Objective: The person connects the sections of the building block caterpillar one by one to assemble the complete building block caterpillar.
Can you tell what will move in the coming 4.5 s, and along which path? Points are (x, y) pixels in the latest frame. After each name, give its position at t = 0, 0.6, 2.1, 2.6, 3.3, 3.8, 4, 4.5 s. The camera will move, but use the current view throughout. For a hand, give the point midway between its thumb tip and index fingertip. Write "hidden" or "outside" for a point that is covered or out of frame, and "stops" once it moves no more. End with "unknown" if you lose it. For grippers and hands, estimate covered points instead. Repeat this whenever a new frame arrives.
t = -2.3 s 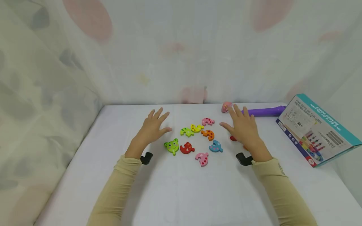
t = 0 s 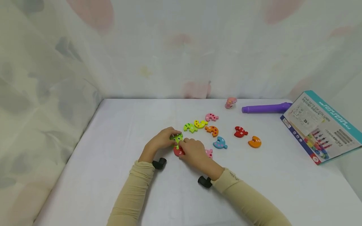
orange spotted block: (212, 131) (212, 131) (210, 131) (193, 149) (187, 154) stops
right hand: (176, 153) (199, 149) (203, 134) (185, 149) (180, 155) (196, 141) (204, 141) (199, 157)

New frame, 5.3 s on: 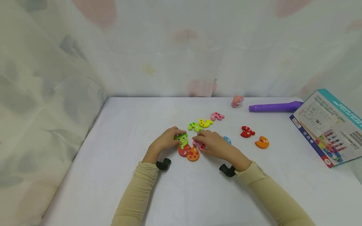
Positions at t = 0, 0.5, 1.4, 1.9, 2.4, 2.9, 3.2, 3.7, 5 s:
green striped block: (195, 127) (195, 127) (195, 127) (194, 127) (193, 129) (200, 135) (201, 137) stops
right hand: (193, 146) (189, 147) (196, 140) (191, 128) (189, 129) (196, 136) (196, 138) (195, 141) (220, 140)

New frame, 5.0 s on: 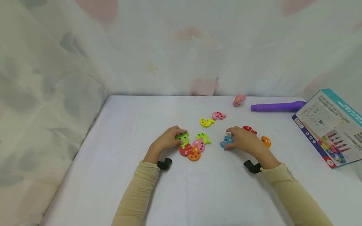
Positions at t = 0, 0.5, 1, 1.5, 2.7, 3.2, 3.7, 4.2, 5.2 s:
blue caterpillar block: (226, 143) (224, 141) (215, 141) (212, 141) stops
yellow spotted block: (206, 122) (206, 122) (206, 122) (206, 122) (206, 122) (203, 122) (206, 125) (221, 135) (220, 147)
right hand: (222, 140) (219, 142) (208, 141) (207, 142) (205, 125) (201, 125) (202, 126) (215, 137) (215, 148)

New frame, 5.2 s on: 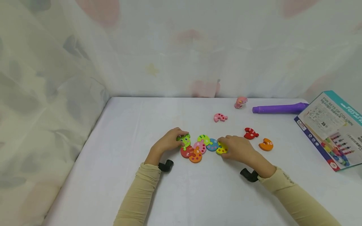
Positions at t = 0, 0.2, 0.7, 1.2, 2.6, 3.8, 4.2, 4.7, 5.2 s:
red striped block: (251, 134) (251, 134) (251, 134) (250, 134) (224, 140) stops
pink spotted block: (220, 117) (220, 117) (220, 117) (220, 117) (220, 117) (220, 117) (218, 118) (218, 121) (229, 128)
right hand: (216, 150) (216, 150) (222, 145) (246, 134) (219, 141) (219, 138) (216, 120) (216, 123) (223, 130)

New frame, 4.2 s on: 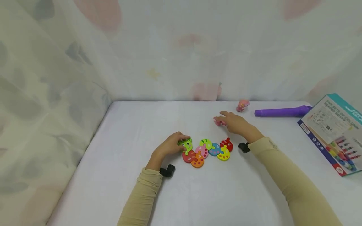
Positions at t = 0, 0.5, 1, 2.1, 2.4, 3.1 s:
pink spotted block: (219, 122) (220, 124) (231, 132) (230, 137) stops
right hand: (218, 123) (218, 126) (224, 133) (227, 140) (247, 137) (261, 148)

